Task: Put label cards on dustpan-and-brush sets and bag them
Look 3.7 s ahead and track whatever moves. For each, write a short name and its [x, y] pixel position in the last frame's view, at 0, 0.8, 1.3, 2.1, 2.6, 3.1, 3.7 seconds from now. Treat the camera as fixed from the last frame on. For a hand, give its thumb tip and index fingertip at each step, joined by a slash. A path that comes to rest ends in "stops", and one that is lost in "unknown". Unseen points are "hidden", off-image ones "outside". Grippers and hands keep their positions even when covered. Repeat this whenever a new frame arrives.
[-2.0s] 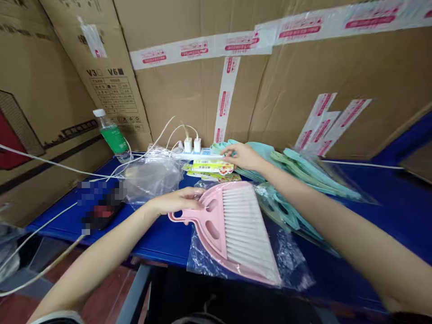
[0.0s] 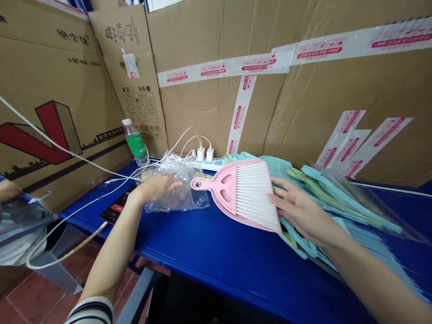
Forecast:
pink dustpan: [240, 194] [236, 195] [242, 195] [231, 176] [219, 167] [218, 163] [265, 159]
pink brush with white bristles: [239, 190] [233, 191] [240, 192] [269, 186] [328, 193] [343, 230] [363, 248]
clear plastic bag: [177, 189] [170, 178] stops
left hand: [181, 182]/[177, 180] [203, 184]/[206, 171] [216, 201]/[217, 184] [210, 189]/[207, 174] [201, 177]/[196, 167] [199, 173]/[194, 164] [247, 151]/[244, 148]
right hand: [258, 191]/[255, 177] [253, 193]/[250, 177] [270, 193]/[257, 187] [260, 202]/[259, 202] [321, 200]/[328, 211] [326, 232]/[319, 217] [334, 215]/[328, 220]

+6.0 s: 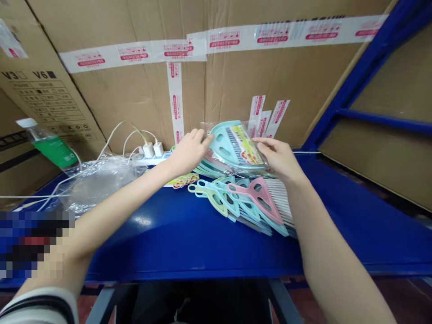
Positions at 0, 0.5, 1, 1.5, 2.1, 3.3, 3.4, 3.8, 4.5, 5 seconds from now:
teal dustpan: [233, 147] [189, 182] [145, 149] [150, 160] [181, 184] [183, 174] [184, 174] [182, 177] [180, 180] [185, 180]
teal brush with blue bristles: [231, 145] [175, 179] [134, 148] [137, 158] [154, 181] [156, 174] [155, 174] [153, 178] [152, 180] [159, 180]
clear plastic bag: [236, 149] [181, 188] [139, 149] [142, 163] [157, 199] [118, 202] [115, 201] [106, 195] [103, 195] [91, 187]
yellow label card: [246, 145] [191, 178] [171, 174] [135, 186] stops
left hand: [206, 148]/[212, 138] [158, 186]/[167, 169] [111, 161]/[119, 149] [122, 167]/[130, 157] [143, 182]/[157, 172] [125, 173]/[120, 175] unknown
right hand: [254, 146]/[245, 142] [202, 182]/[197, 158] [199, 170]/[187, 170] [193, 155]/[187, 157] [189, 174]/[191, 171] [193, 165]/[195, 161] [193, 165]/[195, 161] [190, 168]/[194, 165] [187, 172]/[192, 168] [199, 158]/[197, 149]

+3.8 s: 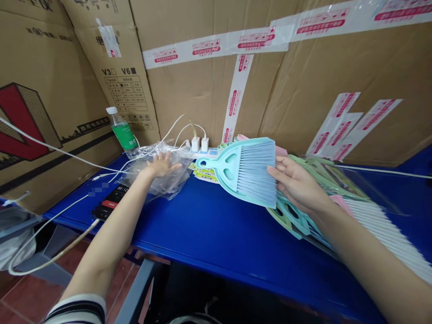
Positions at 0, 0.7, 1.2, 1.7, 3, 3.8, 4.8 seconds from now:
teal dustpan: [244, 173] [240, 176] [245, 176] [247, 166] [278, 156] [282, 152] [278, 151]
teal brush with blue bristles: [241, 168] [237, 171] [241, 172] [253, 184] [401, 239] stops
clear plastic bag: [163, 176] [164, 176] [160, 168] stops
green dustpan: hidden hidden hidden [322, 171] [322, 171] [323, 169] [320, 143]
green brush with grey bristles: hidden hidden hidden [324, 170] [324, 170] [325, 168] [312, 140]
clear plastic bag: hidden hidden hidden [344, 175] [344, 175] [340, 170] [350, 145]
left hand: [181, 164]/[168, 151] [174, 164]/[176, 163] [214, 180]/[223, 156] [228, 194]/[229, 157] [250, 144]/[260, 143] [259, 146]/[263, 139] [306, 142]/[295, 127]
right hand: [261, 165]/[259, 163] [256, 169]/[254, 165] [277, 155]/[270, 145] [233, 198]/[239, 201] [347, 179]/[352, 187] [323, 177]/[324, 179] [313, 173]/[305, 177]

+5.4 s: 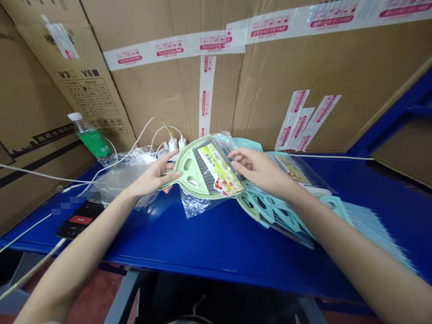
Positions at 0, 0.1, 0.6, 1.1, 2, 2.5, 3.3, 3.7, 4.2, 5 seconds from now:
green dustpan: [206, 171] [204, 174] [189, 171] [148, 139] [198, 199] [215, 174] [213, 176] [211, 180] [209, 169] [239, 122]
green brush with grey bristles: [201, 169] [199, 172] [185, 167] [141, 137] [192, 194] [209, 169] [206, 172] [205, 175] [202, 169] [316, 123]
clear plastic bag: [208, 182] [204, 184] [188, 180] [156, 134] [196, 204] [139, 179] [140, 181] [126, 172] stops
yellow label card: [220, 169] [218, 172] [238, 163] [202, 170] [201, 173] stops
left hand: [183, 175]/[183, 149] [179, 177]/[180, 152] [167, 174]/[168, 149] [128, 148]/[119, 128] [172, 172]/[177, 162] [130, 161]/[139, 156] [148, 185]/[142, 162] [153, 163]/[158, 150] [184, 184]/[182, 171] [212, 128]/[211, 118]
right hand: [232, 162]/[227, 161] [222, 163]/[219, 160] [231, 162]/[225, 149] [204, 170]/[193, 163] [206, 184]/[201, 184] [223, 163]/[218, 158] [218, 166]/[214, 158] [218, 168]/[213, 160] [208, 187]/[205, 183] [308, 140]/[297, 157]

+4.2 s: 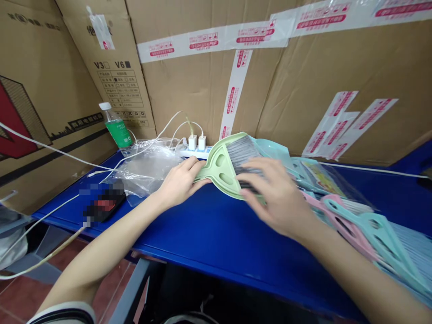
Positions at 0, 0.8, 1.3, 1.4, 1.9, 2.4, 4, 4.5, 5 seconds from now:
green dustpan: [235, 167] [276, 119] [280, 149] [278, 150] [278, 150] [276, 150] hidden [278, 154] [277, 155]
green brush with grey bristles: [233, 166] [368, 126] [387, 226] [387, 228] [371, 216] outside stops
teal dustpan: [317, 177] [317, 177] [317, 177] [317, 177] [317, 177] [317, 177] hidden [310, 171] [325, 169]
teal brush with blue bristles: [315, 176] [315, 176] [315, 176] [315, 176] [315, 176] [315, 176] hidden [308, 170] [323, 168]
clear plastic bag: [334, 183] [334, 183] [334, 183] [334, 183] [334, 183] [334, 183] hidden [325, 170] [334, 173]
yellow label card: [326, 179] [326, 179] [326, 179] [326, 179] [326, 179] [326, 179] hidden [325, 166] hidden
stack of pastel dustpans: [273, 157] [273, 157] [273, 157] [273, 157] [274, 160] [270, 161] hidden [264, 159] [263, 160]
left hand: [211, 179]/[206, 166] [245, 124]/[243, 113] [252, 141]/[262, 142] [251, 140]/[261, 141] [244, 161]/[258, 146] [243, 156]/[261, 144] unknown
right hand: [241, 185]/[236, 180] [382, 142]/[353, 162] [383, 230]/[384, 239] [392, 229]/[393, 236] [359, 204]/[351, 199] [277, 169]/[281, 160] unknown

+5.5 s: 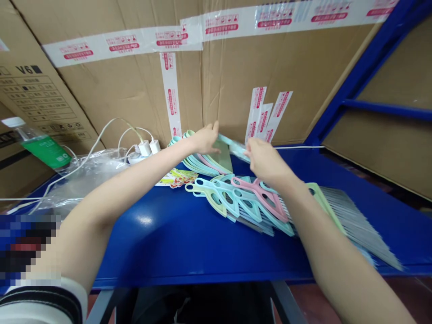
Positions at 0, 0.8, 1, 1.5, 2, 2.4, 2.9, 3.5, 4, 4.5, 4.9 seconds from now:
teal dustpan: [239, 149] [191, 164] [182, 175] [162, 183] [156, 186] [110, 148] [128, 163] [159, 177] [175, 164] [174, 167] [162, 178]
teal brush with blue bristles: [238, 148] [189, 160] [178, 173] [159, 180] [154, 183] [105, 146] [125, 160] [155, 174] [172, 162] [171, 164] [159, 175]
clear plastic bag: [242, 151] [193, 168] [180, 183] [161, 192] [156, 192] [115, 146] [130, 166] [155, 188] [101, 192] [92, 192] [68, 194]
yellow label card: hidden [205, 166] [193, 176] [172, 183] [163, 186] [170, 167] [130, 189] [130, 189] [130, 189] [130, 189] hidden
left hand: [219, 154]/[220, 130] [157, 157]/[178, 150] [147, 171]/[169, 165] [132, 179]/[154, 171] [130, 180]/[152, 171] [79, 159]/[98, 150] [104, 167]/[123, 157] [143, 193]/[159, 189] [88, 191]/[100, 193] [94, 180]/[103, 178] [148, 188]/[150, 169]
right hand: [248, 155]/[239, 156] [222, 160]/[217, 154] [205, 174]/[199, 162] [189, 181]/[186, 165] [182, 184]/[180, 170] [190, 167]/[178, 164] [173, 152]/[166, 152] [186, 170]/[184, 165] [192, 158]/[197, 153] [190, 160]/[192, 154] [182, 168]/[184, 161]

